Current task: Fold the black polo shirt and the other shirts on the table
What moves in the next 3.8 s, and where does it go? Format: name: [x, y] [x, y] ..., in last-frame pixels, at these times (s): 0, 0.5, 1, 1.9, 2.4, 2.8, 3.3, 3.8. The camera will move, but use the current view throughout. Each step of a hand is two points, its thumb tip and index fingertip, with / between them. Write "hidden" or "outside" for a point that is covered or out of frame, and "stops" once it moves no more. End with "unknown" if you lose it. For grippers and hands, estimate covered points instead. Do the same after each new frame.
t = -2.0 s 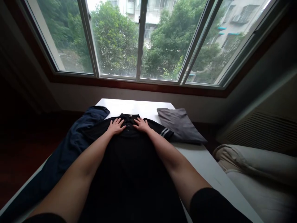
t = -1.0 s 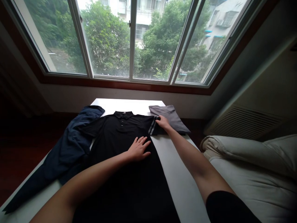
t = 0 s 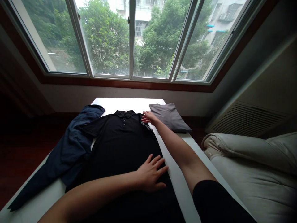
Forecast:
black polo shirt: [126, 155] [125, 157] [128, 161] [127, 161] [126, 162] [128, 161] [129, 158] [129, 156]
left hand: [168, 189]/[170, 168] outside/[178, 196] [100, 125]/[96, 120] [88, 119]/[84, 117] [93, 117]/[90, 113] [115, 118]/[115, 116] [117, 126]/[115, 121] [115, 121]/[112, 117]
right hand: [143, 112]/[143, 114] [136, 124]/[139, 120] [141, 123]/[141, 120] [115, 154]/[113, 143] [115, 158]/[112, 146] [119, 151]/[116, 143] [140, 123]/[141, 118] [139, 122]/[142, 117]

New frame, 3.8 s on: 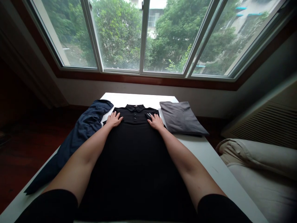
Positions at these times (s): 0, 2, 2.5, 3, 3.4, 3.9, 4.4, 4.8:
right hand: [148, 120]/[151, 115] [151, 119]/[151, 119] [152, 119]/[151, 119] [148, 122]/[151, 117] [148, 118]/[149, 114] [148, 115]/[149, 112] [147, 126]/[148, 120] [149, 128]/[150, 122]

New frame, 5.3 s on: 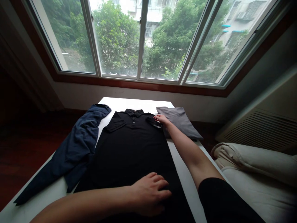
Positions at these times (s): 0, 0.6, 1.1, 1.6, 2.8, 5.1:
black polo shirt: [132, 156] [133, 155] [132, 158] [122, 161] [134, 160] [142, 159]
left hand: [166, 214]/[172, 196] outside outside/[181, 219] outside [139, 191]/[145, 174] [146, 218]/[153, 201]
right hand: [155, 117]/[154, 119] [153, 118]/[155, 115] [149, 115]/[149, 114] [134, 113]/[133, 111] [142, 120]/[144, 118] [138, 115]/[136, 113]

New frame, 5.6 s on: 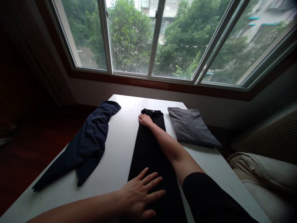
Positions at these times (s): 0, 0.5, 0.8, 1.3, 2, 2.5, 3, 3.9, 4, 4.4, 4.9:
black polo shirt: [152, 157] [152, 155] [152, 154] [151, 155] [153, 159] [153, 159] [153, 159] outside outside [148, 161] [147, 162]
left hand: [156, 218]/[166, 193] [159, 217]/[173, 209] [161, 218]/[174, 211] outside/[175, 196] outside/[177, 208] [130, 187]/[144, 184] [127, 221]/[148, 210] unknown
right hand: [139, 119]/[138, 117] [139, 116]/[138, 114] [142, 119]/[140, 117] [147, 113]/[146, 113] [154, 120]/[157, 115] [176, 174]/[167, 165] outside/[167, 213] unknown

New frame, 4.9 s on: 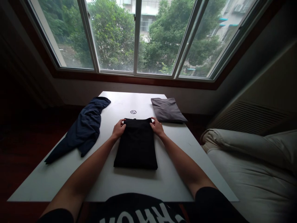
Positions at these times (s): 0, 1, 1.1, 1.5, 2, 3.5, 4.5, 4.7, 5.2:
black polo shirt: [137, 142] [136, 145] [137, 147] [137, 151] [136, 152] [137, 146] [153, 144] [155, 117] [163, 164]
left hand: [126, 124]/[126, 120] [113, 167]/[121, 167] [111, 172]/[120, 172] [109, 184]/[119, 182] [106, 189]/[118, 192] [120, 163]/[125, 163] [143, 89]/[129, 89] [148, 90]/[132, 89] [157, 127]/[139, 119]
right hand: [151, 123]/[151, 118] [158, 176]/[150, 175] [158, 181]/[150, 179] [157, 186]/[154, 188] [158, 186]/[153, 184] [151, 170]/[151, 169] [185, 100]/[184, 102] [190, 94]/[189, 96] [210, 144]/[204, 143]

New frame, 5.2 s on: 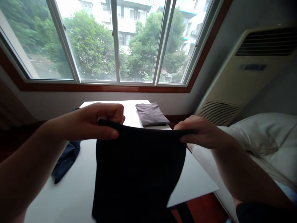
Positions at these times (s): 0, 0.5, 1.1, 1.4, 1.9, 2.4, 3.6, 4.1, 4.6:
black polo shirt: [137, 170] [155, 89] [153, 110] [153, 110] [151, 112] stops
navy blue shirt: [67, 155] [67, 155] [67, 155] [67, 155] [61, 141] [92, 135] [105, 147] [105, 152] [107, 158]
left hand: [123, 134]/[108, 127] [149, 77]/[147, 75] [150, 122]/[150, 123] [135, 123]/[136, 124] [78, 131]/[71, 132] [117, 139]/[117, 138] [111, 136]/[114, 131] [116, 140]/[122, 133] [127, 149]/[134, 145]
right hand: [177, 142]/[174, 141] [167, 78]/[169, 79] [161, 113]/[160, 114] [150, 119]/[151, 113] [149, 120]/[151, 116] [147, 120]/[146, 118] [127, 131]/[126, 127] [124, 124]/[123, 131] [122, 132]/[122, 135]

